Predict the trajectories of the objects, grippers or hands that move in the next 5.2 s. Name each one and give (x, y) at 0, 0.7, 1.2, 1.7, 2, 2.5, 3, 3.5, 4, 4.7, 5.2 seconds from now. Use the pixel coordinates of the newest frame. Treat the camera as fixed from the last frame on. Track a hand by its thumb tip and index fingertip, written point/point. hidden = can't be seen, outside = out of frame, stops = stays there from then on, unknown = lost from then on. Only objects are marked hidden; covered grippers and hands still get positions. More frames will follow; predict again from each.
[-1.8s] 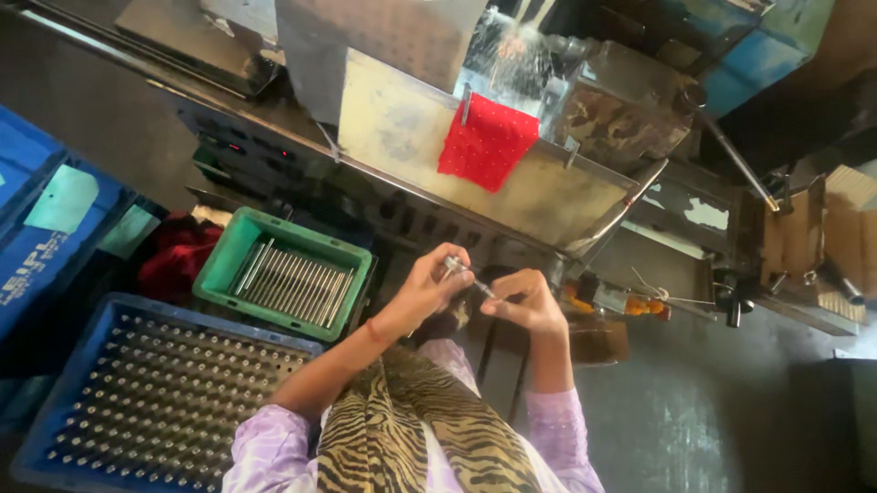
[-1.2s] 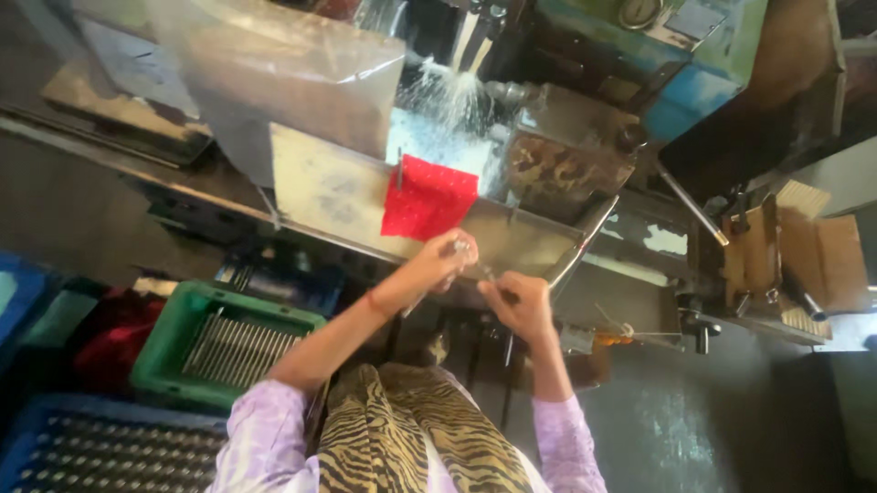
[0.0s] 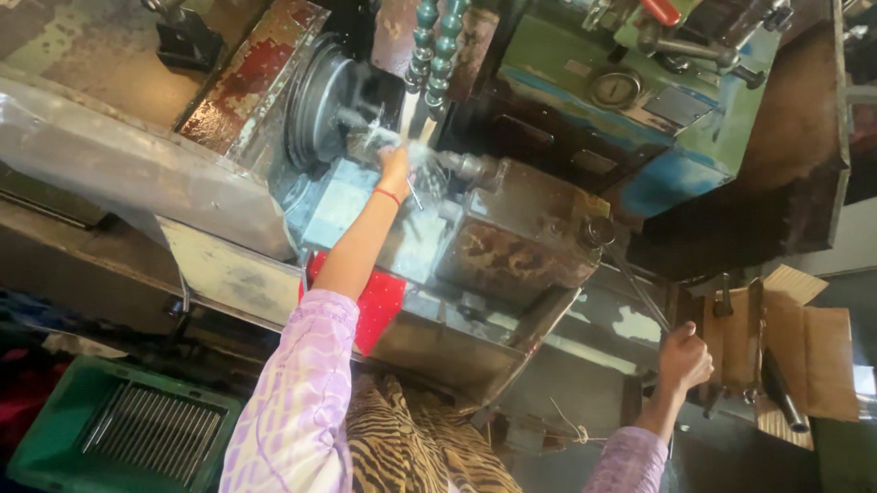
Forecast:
steel shaft: (411, 192) (408, 186) (409, 189) (413, 183) (418, 156) (417, 151) (403, 144) (404, 134) (385, 150) hidden hidden
steel shaft: (411, 148) (408, 146) (407, 145) (401, 153) (428, 151) (413, 155) (394, 143) (379, 114) (298, 285) (124, 464) (109, 448)
metal ring clamp with screw: hidden hidden hidden hidden (400, 122) (388, 134) (372, 131) (359, 130) (340, 129) hidden hidden
metal ring clamp with screw: (377, 133) (376, 134) (377, 132) (381, 132) (397, 117) (383, 135) (365, 134) (362, 97) (307, 270) (187, 405) (137, 410)
left hand: (407, 130)/(404, 133) (405, 133)/(402, 135) (405, 140)/(396, 132) (412, 137)/(402, 126) (432, 130)/(415, 117) (421, 138)/(401, 122) (403, 126)/(376, 114) (393, 95)/(386, 95) (330, 273)/(327, 278) (206, 406)/(178, 410) (161, 392)/(165, 419)
right hand: (692, 316)/(683, 340) (698, 317)/(687, 339) (697, 315)/(689, 338) (692, 319)/(685, 341) (699, 314)/(691, 336) (701, 316)/(691, 337) (692, 322)/(686, 346) (592, 410)/(593, 416) (508, 426)/(526, 416) (415, 124)/(404, 127) (227, 395)/(233, 399)

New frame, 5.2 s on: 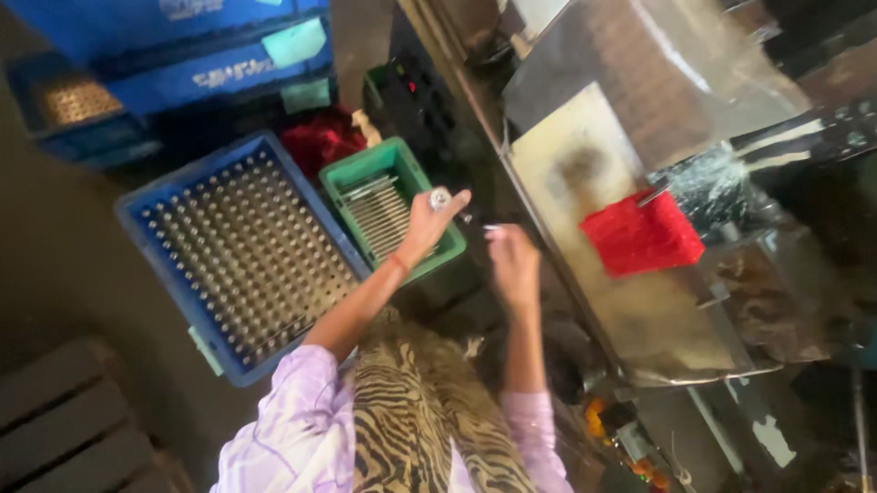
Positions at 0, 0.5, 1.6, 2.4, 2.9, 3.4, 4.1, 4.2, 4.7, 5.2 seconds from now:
steel shaft: (436, 205) (415, 228) (406, 260) stops
steel shaft: hidden hidden (280, 336) hidden hidden (368, 266) (496, 293) (493, 293) (487, 295) (501, 302)
metal ring clamp with screw: (440, 199) (421, 225) (532, 251) (502, 285) (500, 287) (463, 268) (503, 293) (499, 291) (489, 292) (501, 298)
small metal key wrench: (493, 229) (456, 230) hidden hidden hidden hidden hidden hidden hidden (512, 332)
left hand: (467, 198)/(449, 218) (448, 221)/(427, 229) (394, 274)/(391, 276) (317, 323)/(311, 305) (292, 337)/(298, 328) (374, 257)/(383, 239) (498, 304)/(510, 285) (500, 305)/(509, 288) (497, 311)/(500, 293) (516, 320)/(512, 309)
right hand: (513, 232)/(504, 239) (461, 228)/(448, 236) (548, 272)/(552, 273) (517, 303)/(523, 300) (514, 305)/(520, 300) (485, 290)/(484, 282) (518, 325)/(518, 316) (512, 323)/(516, 316) (525, 322)/(499, 324) (510, 329)/(516, 333)

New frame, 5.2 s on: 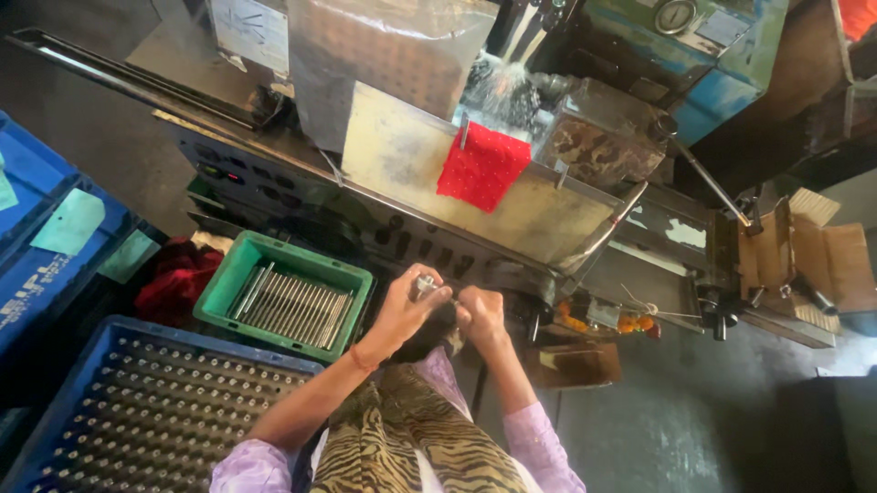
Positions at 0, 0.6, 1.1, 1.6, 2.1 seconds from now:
steel shaft: (422, 289) (422, 308) (425, 326) (402, 318) (437, 199)
metal ring clamp with screw: (426, 285) (442, 280) (442, 292) (430, 282) (435, 201)
small metal key wrench: (456, 303) (466, 313) (473, 315) (468, 302) (616, 222)
left hand: (448, 293)/(439, 287) (457, 289)/(453, 289) (461, 297)/(454, 298) (425, 272)/(420, 280) (449, 209)/(439, 202)
right hand: (453, 301)/(460, 301) (465, 328)/(465, 331) (473, 327)/(472, 332) (457, 306)/(477, 311) (608, 220)/(612, 216)

